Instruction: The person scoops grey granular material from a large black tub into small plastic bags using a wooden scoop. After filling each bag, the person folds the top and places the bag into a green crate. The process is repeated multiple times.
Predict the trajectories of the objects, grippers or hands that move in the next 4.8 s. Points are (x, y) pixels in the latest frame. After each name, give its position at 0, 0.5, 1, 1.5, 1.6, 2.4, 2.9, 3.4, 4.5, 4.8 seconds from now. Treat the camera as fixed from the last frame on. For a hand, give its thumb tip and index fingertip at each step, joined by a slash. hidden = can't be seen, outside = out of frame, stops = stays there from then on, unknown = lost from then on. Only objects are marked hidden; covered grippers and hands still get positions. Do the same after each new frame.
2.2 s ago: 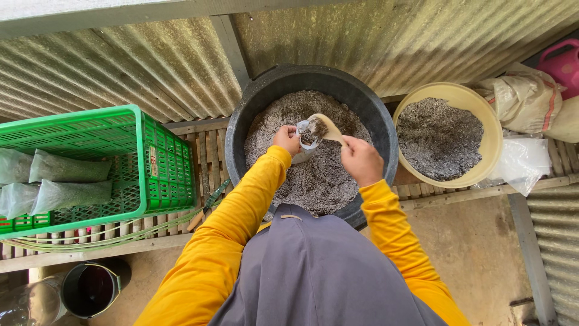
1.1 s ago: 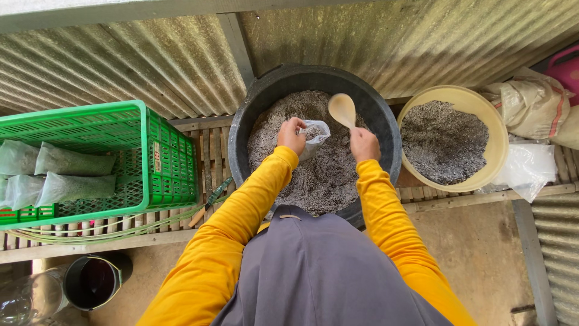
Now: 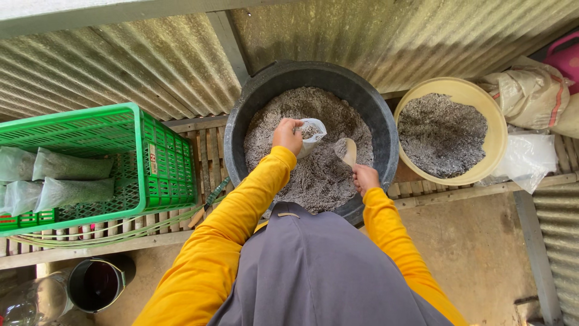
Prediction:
wooden scoop: (347, 153) (322, 123) (353, 170) (344, 166) (349, 157) (318, 105) (339, 131) (336, 161) (351, 148) (338, 173)
right hand: (354, 167)/(351, 167) (332, 148)/(336, 133) (361, 179)/(363, 179) (354, 174)/(356, 173) (361, 167)/(358, 164) (322, 128)/(328, 127) (351, 142)/(352, 145) (346, 171)/(346, 170) (358, 161)/(364, 156) (346, 183)/(347, 181)

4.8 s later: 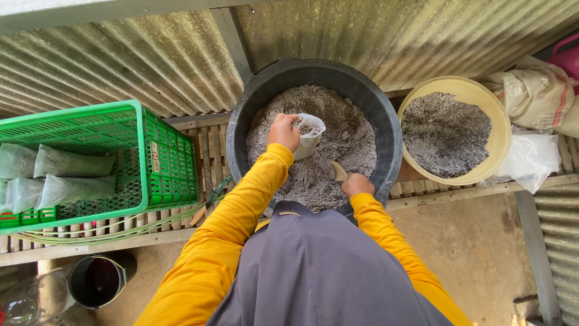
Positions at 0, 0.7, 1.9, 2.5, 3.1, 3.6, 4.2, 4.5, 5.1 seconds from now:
wooden scoop: (339, 172) (339, 129) (309, 99) (338, 116) (326, 164) (340, 160) (320, 123) (348, 116) (330, 184)
right hand: (347, 181)/(349, 179) (356, 147)/(355, 141) (310, 127)/(325, 122) (349, 131)/(351, 136) (338, 170)/(337, 166) (355, 170)/(352, 167) (337, 139)/(339, 129) (363, 140)/(366, 133) (346, 187)/(342, 183)

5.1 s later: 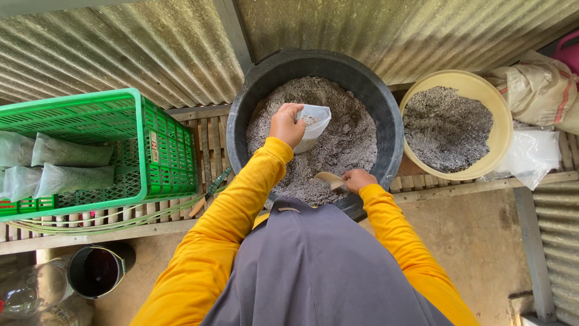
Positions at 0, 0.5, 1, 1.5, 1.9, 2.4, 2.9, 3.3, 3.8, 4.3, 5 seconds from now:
wooden scoop: (331, 179) (348, 123) (319, 111) (335, 185) (335, 183) (339, 115) (314, 111) (345, 152) (343, 184) (340, 123) (341, 110)
right hand: (348, 183)/(344, 178) (372, 136)/(364, 128) (342, 130)/(342, 117) (353, 185)/(347, 180) (352, 184)/(345, 180) (362, 128)/(356, 119) (336, 127)/(336, 113) (364, 151)/(364, 150) (352, 185)/(354, 181) (362, 133)/(356, 127) (359, 130)/(361, 119)

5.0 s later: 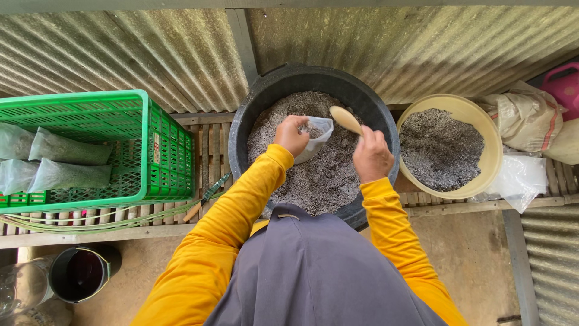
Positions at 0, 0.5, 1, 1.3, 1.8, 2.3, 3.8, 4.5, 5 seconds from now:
wooden scoop: (346, 120) (346, 194) stops
small translucent plastic bag: (315, 137) (317, 137) (315, 135) (318, 128) (320, 132) (331, 136) (310, 141) (315, 140) (319, 141)
left hand: (305, 132)/(308, 119) (305, 133)/(311, 120) (300, 120)/(300, 120) (305, 113)/(304, 110) (325, 126)/(318, 116) (334, 124)/(333, 122) (302, 127)/(298, 122) (312, 140)/(309, 112) (308, 136)/(310, 131)
right hand: (362, 140)/(365, 130) (345, 154)/(346, 139) (335, 125)/(339, 117) (338, 120)/(345, 115) (328, 123)/(330, 117) (346, 125)/(351, 118) (333, 134)/(340, 129) (332, 143)/(330, 140) (335, 145)/(342, 123)

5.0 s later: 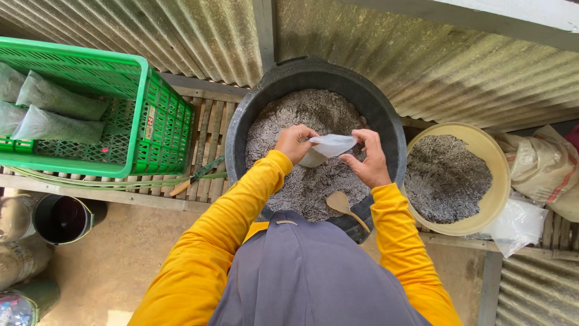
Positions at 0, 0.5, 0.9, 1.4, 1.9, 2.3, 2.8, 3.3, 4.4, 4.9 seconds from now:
small translucent plastic bag: (326, 149) (326, 150) (324, 146) (329, 145) (279, 137) (149, 112) (45, 124) (60, 140) (85, 141) (82, 138)
left hand: (315, 141)/(318, 136) (316, 146)/(318, 138) (310, 134)/(311, 134) (311, 145)/(312, 134) (228, 146)/(228, 145) outside outside outside (16, 154)/(19, 151) (18, 153)/(17, 149)
right hand: (341, 158)/(353, 137) (337, 147)/(338, 141) (341, 141)/(347, 138) (337, 149)/(337, 138) (262, 135)/(263, 130) (57, 99)/(55, 97) outside unknown

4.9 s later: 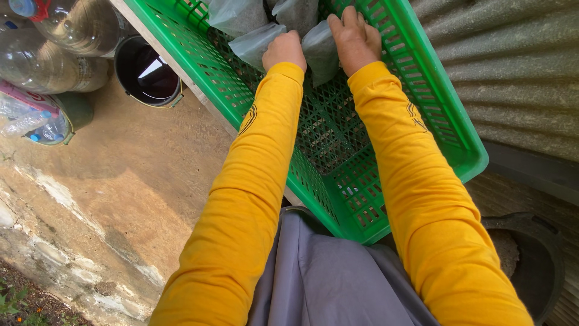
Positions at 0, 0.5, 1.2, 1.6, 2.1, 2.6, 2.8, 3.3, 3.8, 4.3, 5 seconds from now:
small translucent plastic bag: (319, 52) outside outside outside outside hidden hidden hidden hidden hidden hidden
left hand: (292, 50)/(292, 42) (328, 34)/outside (460, 147)/(471, 103) (495, 273)/(531, 247) outside outside outside outside outside outside outside
right hand: (347, 35)/(334, 13) (349, 46)/(359, 9) (496, 162)/(550, 153) (502, 278)/(547, 288) outside outside outside outside outside outside outside

